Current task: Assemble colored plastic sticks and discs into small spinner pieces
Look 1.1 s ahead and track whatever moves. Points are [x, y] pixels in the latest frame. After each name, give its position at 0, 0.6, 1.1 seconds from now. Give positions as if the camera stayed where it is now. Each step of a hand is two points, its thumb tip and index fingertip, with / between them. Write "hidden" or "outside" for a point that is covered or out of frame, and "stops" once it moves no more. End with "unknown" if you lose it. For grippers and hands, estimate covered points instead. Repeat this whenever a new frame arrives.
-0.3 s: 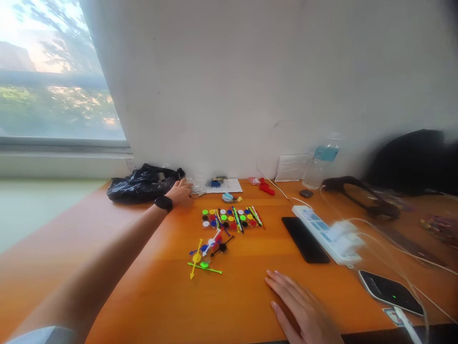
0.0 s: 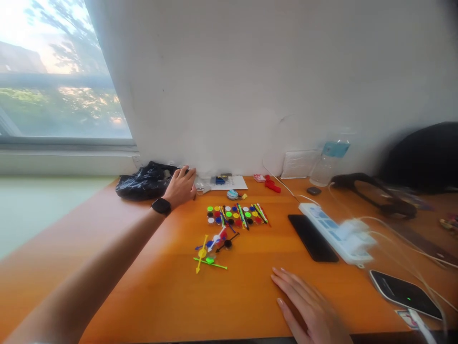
small clear plastic bag: [198, 180] [180, 179] [183, 180]
left hand: [194, 187]/[200, 175] [188, 198]/[191, 184] [195, 183]/[195, 181]

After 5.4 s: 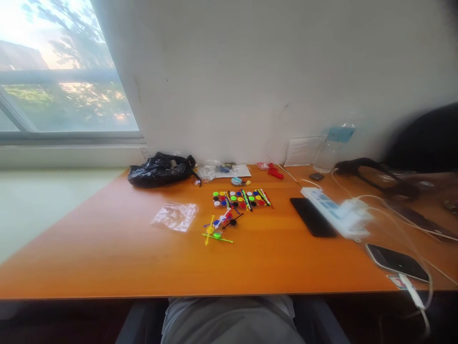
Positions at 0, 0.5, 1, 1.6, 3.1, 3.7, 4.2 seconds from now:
small clear plastic bag: [175, 217] [175, 217] [179, 220] [197, 224] [211, 191] [216, 185] [222, 182]

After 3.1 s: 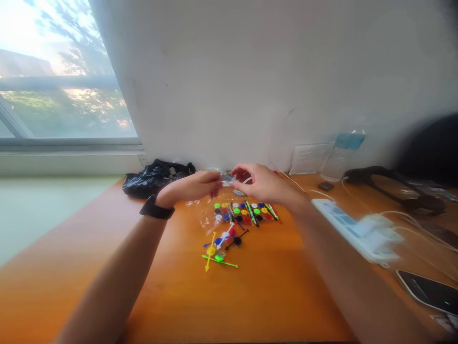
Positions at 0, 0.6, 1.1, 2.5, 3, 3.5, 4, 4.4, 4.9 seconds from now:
small clear plastic bag: [213, 203] [218, 196] [225, 193] [198, 180] [188, 197] [199, 196] [203, 219] [218, 231] [210, 230]
black stick-and-disc spinner: [237, 241] [237, 241] [237, 241] [237, 241] [237, 241] [241, 235] [240, 189] [235, 199] [228, 198]
left hand: [226, 182]/[218, 195] [230, 179]/[225, 190] [234, 182]/[235, 191] [201, 196]/[205, 181] [191, 211]/[201, 194] [201, 222]/[206, 199] [212, 234]/[214, 207] [220, 253]/[229, 221] [219, 237]/[219, 211]
right hand: [230, 185]/[230, 178] [224, 187]/[216, 189] unknown

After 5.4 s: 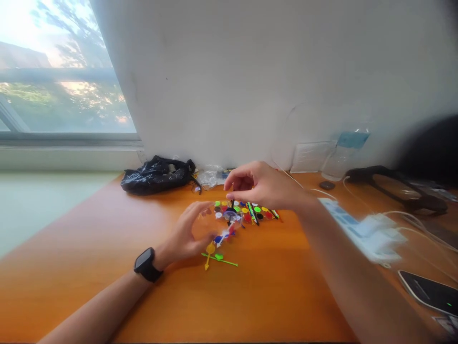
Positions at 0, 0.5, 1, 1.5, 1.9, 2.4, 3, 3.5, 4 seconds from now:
small clear plastic bag: [211, 225] [203, 217] [200, 213] [198, 214] [197, 212] [188, 198] [189, 197] [189, 198] [189, 202]
black stick-and-disc spinner: [232, 203] [215, 207] [210, 208] [208, 211] [197, 219] [195, 189] [196, 190] [196, 190] hidden
yellow stick-and-disc spinner: [210, 248] [210, 248] [210, 248] [210, 248] [210, 248] [210, 248] [210, 249] [204, 247] [199, 209]
left hand: [214, 231]/[216, 205] [211, 219]/[208, 197] [207, 215]/[203, 195] [206, 214]/[202, 196] [205, 215]/[202, 196] [195, 202]/[188, 191] [197, 203]/[191, 193] [196, 203]/[190, 192] [201, 208]/[194, 193]
right hand: [230, 198]/[227, 196] [218, 189]/[220, 193] [220, 195]/[218, 197] [224, 202]/[218, 202] [220, 204]/[217, 205] [218, 219]/[214, 220] [219, 240]/[215, 241] [221, 236]/[216, 238] [219, 206]/[216, 207]

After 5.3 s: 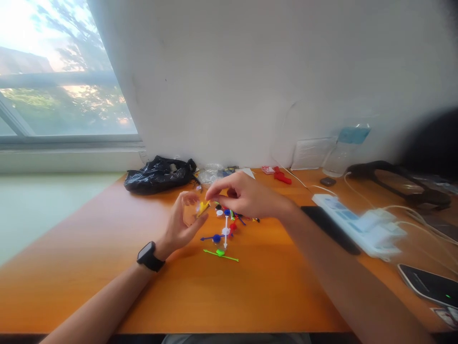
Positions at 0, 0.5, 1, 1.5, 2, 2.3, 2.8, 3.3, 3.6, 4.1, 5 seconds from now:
small clear plastic bag: [195, 210] [194, 210] [192, 204] [189, 198] [189, 199] [178, 189] [201, 212] [217, 224] [217, 225] [218, 224] [213, 223]
black stick-and-disc spinner: hidden hidden hidden hidden hidden [187, 209] [198, 219] [206, 229] stops
yellow stick-and-disc spinner: [203, 206] [203, 211] [200, 207] [197, 204] [198, 203] [183, 196] [199, 210] [210, 220] stops
blue stick-and-disc spinner: [216, 238] [216, 238] [216, 238] [217, 239] [214, 238] [209, 228] [219, 195] [230, 210] [228, 214] [230, 212] [225, 219]
left hand: [205, 212]/[198, 199] [206, 211]/[198, 201] [204, 210]/[195, 197] [200, 208]/[191, 194] [200, 208]/[192, 193] [189, 200]/[181, 189] [212, 222]/[208, 203] [223, 237]/[224, 213] [223, 239]/[224, 214] [222, 238]/[224, 216] [221, 233]/[221, 213]
right hand: [217, 199]/[208, 205] [216, 211]/[213, 213] [215, 191]/[231, 191] [219, 244]/[221, 236] [218, 243]/[222, 238] [216, 228]/[215, 227] [232, 195]/[227, 198] [248, 207]/[241, 211] [244, 209]/[236, 211] [237, 203]/[235, 205] [235, 211]/[226, 213]

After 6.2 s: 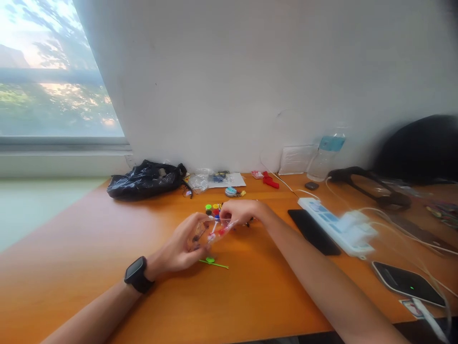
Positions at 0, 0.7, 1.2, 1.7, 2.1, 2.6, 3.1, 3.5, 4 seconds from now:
small clear plastic bag: [208, 232] [206, 229] [206, 228] [205, 228] [200, 225] [182, 212] [187, 216] [193, 219] [211, 232]
yellow stick-and-disc spinner: [200, 231] [199, 229] [200, 228] [200, 228] [196, 224] [178, 209] [182, 213] hidden hidden
blue stick-and-disc spinner: hidden hidden hidden hidden hidden [185, 228] [188, 224] [187, 222] [198, 234]
red stick-and-disc spinner: [223, 229] [238, 199] [220, 220] [216, 227] [206, 227] [189, 206] [190, 212] [193, 216] [205, 226]
white stick-and-disc spinner: [212, 237] [212, 237] [212, 237] [212, 237] [212, 237] [211, 235] [210, 236] [224, 217] [239, 224]
left hand: [210, 246]/[212, 223] [208, 242]/[211, 221] [208, 242]/[210, 223] [209, 241]/[209, 223] [207, 231]/[204, 221] [187, 216]/[182, 205] [197, 220]/[189, 209] [199, 226]/[196, 215] [214, 243]/[211, 232]
right hand: [226, 239]/[229, 229] [243, 199]/[243, 201] [230, 216]/[225, 219] [227, 218]/[217, 218] [227, 193]/[227, 196] [220, 226]/[214, 225] [216, 238]/[220, 231] [229, 219]/[229, 216] [244, 217]/[245, 219]

